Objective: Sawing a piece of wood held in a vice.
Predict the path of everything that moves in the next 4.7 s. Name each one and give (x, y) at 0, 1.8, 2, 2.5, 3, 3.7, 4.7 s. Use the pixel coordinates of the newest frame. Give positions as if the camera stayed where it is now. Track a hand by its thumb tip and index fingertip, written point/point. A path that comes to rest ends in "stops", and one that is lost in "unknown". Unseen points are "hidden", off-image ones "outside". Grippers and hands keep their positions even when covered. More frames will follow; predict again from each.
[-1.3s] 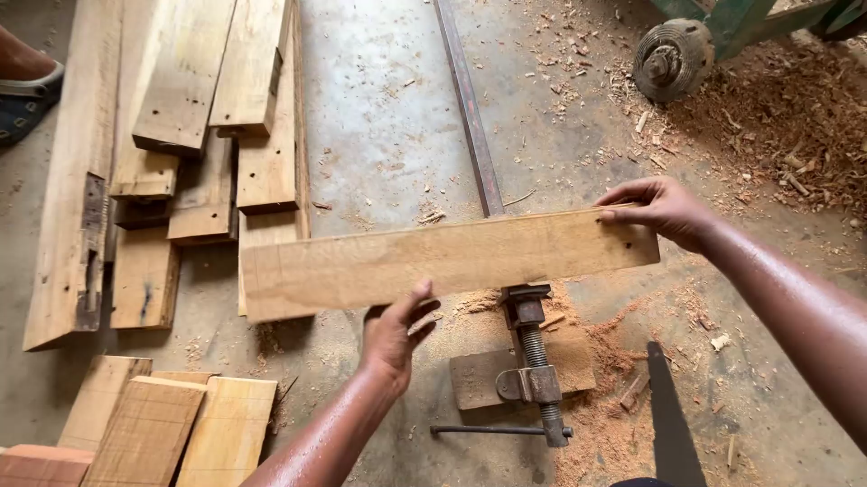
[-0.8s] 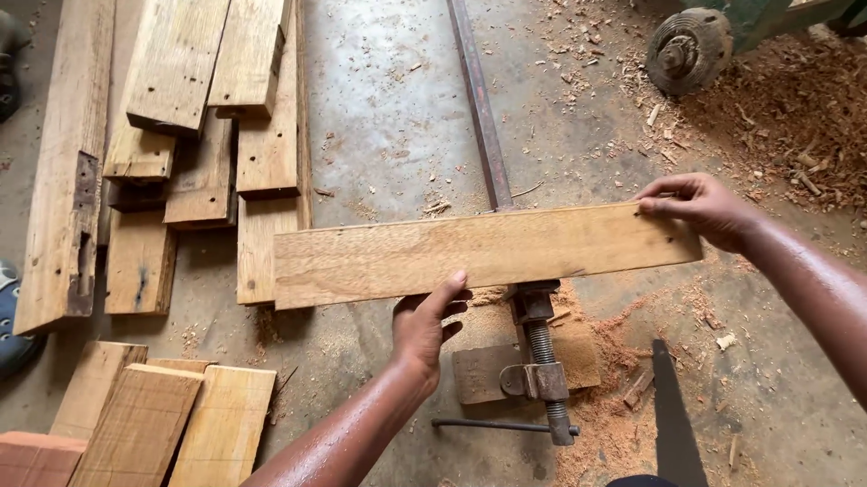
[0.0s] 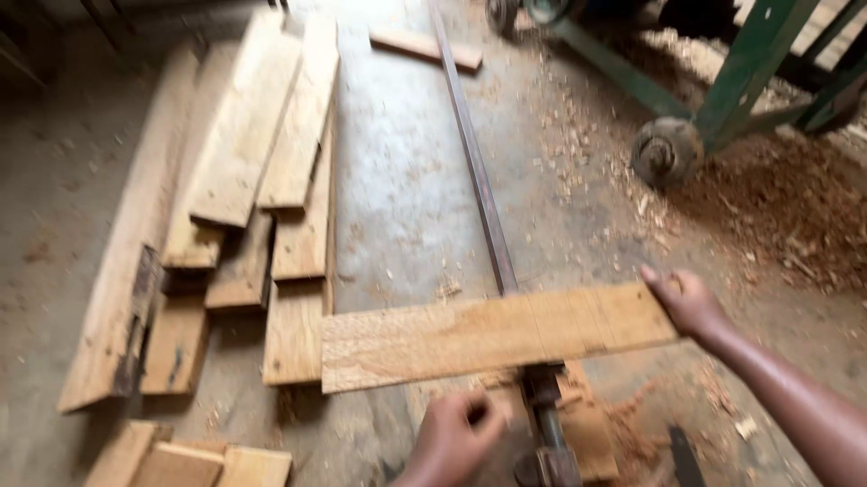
metal vice screw with rod handle: (562, 467) outside outside outside (556, 485) outside outside
left hand: (498, 390)/(494, 411) (414, 344)/(476, 299) (414, 344)/(477, 299) (417, 345)/(476, 297) (421, 352)/(475, 298) (415, 346)/(478, 298) (413, 346)/(474, 301)
right hand: (645, 273)/(658, 295) outside outside outside outside outside outside

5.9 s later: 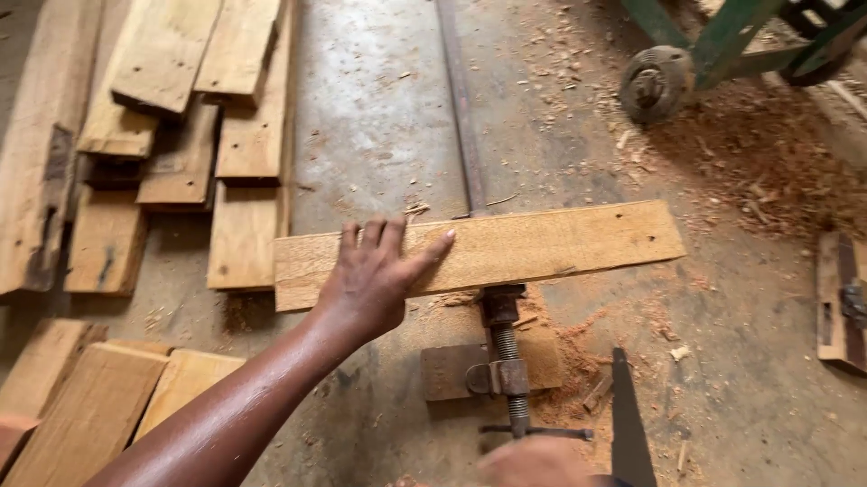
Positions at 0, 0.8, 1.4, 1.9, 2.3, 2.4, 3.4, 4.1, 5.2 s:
light wooden plank with two holes: (478, 253) (478, 255) (479, 254) (480, 252) (471, 260) (468, 263) (468, 261) (468, 261) (460, 254)
right hand: (557, 446)/(544, 431) (542, 425)/(562, 387) (547, 438)/(549, 393) (550, 448)/(551, 413) (505, 469)/(489, 427) (517, 466)/(509, 427) (502, 447)/(490, 430) (566, 436)/(542, 413) (507, 448)/(510, 431)

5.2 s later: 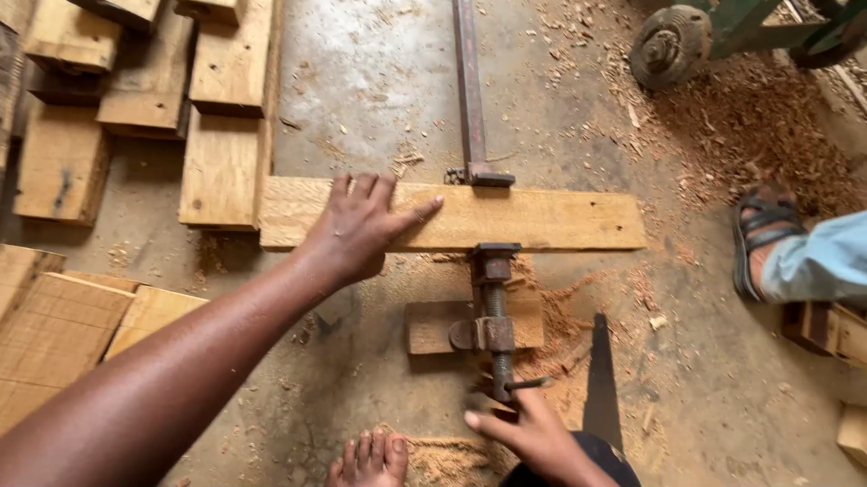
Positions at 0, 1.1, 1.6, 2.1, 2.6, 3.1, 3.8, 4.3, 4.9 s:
right hand: (481, 414)/(484, 398) (553, 367)/(550, 385) (537, 361)/(542, 387) (528, 373)/(543, 361) (492, 399)/(527, 373) unknown

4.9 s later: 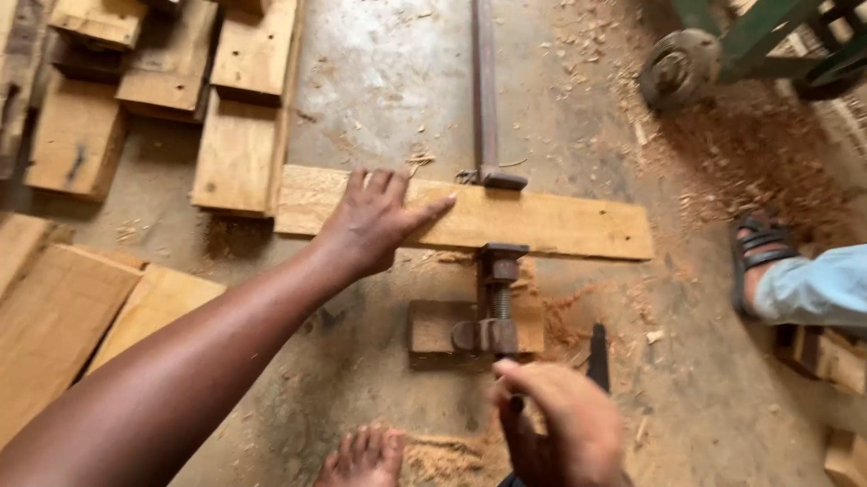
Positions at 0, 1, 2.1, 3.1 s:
left hand: (382, 208)/(450, 193) (392, 206)/(457, 189) (386, 208)/(456, 186) (381, 199)/(458, 176)
right hand: (480, 390)/(502, 375) (647, 361)/(618, 365) (522, 390)/(542, 369) (512, 387)/(520, 381)

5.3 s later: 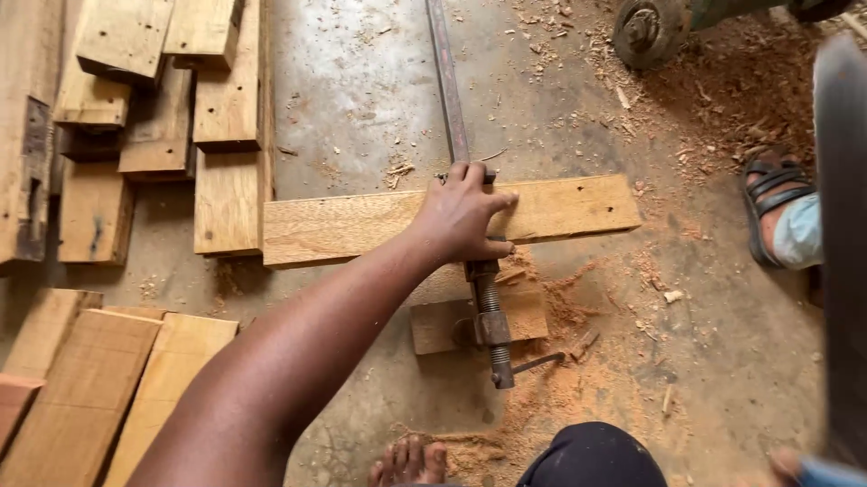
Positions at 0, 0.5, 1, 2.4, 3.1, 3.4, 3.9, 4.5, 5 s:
light wooden plank with two holes: (452, 219) (454, 215) (447, 207) (437, 204) stops
hand saw with blue handle: hidden (588, 170) (564, 170) (539, 158) (542, 152) (540, 153) (540, 149) stops
left hand: (511, 257)/(515, 199) (506, 249)/(507, 202) (502, 233)/(505, 179) (500, 228)/(508, 175) (500, 224)/(506, 171) (499, 225)/(507, 173) (505, 218)/(507, 169) stops

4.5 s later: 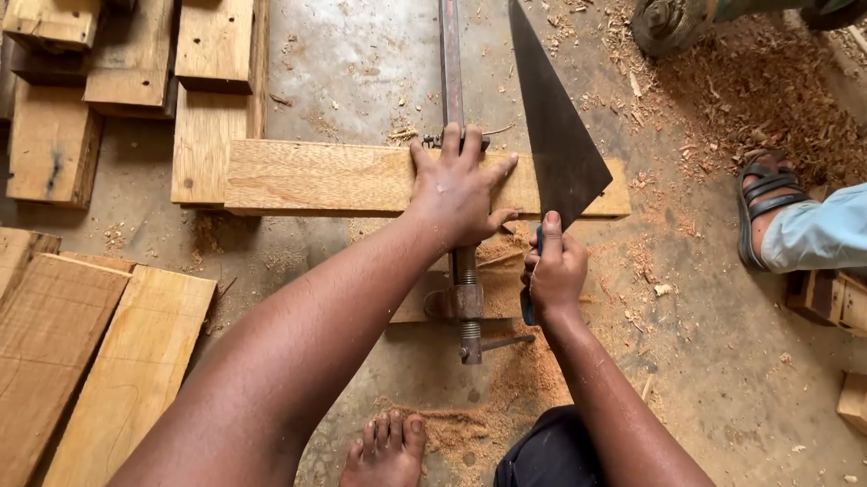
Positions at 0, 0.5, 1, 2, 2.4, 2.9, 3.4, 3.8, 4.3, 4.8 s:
hand saw with blue handle: (559, 135) (558, 137) (556, 136) (553, 130) (548, 141) (548, 138) (554, 180) (543, 153) stops
right hand: (554, 217)/(533, 247) (554, 212)/(535, 245) (555, 210)/(534, 243) (548, 208)/(531, 240) (550, 220)/(530, 255) (545, 214)/(530, 247) (550, 268)/(536, 298) (537, 230)/(533, 270) (547, 237)/(536, 274) (545, 240)/(528, 271)

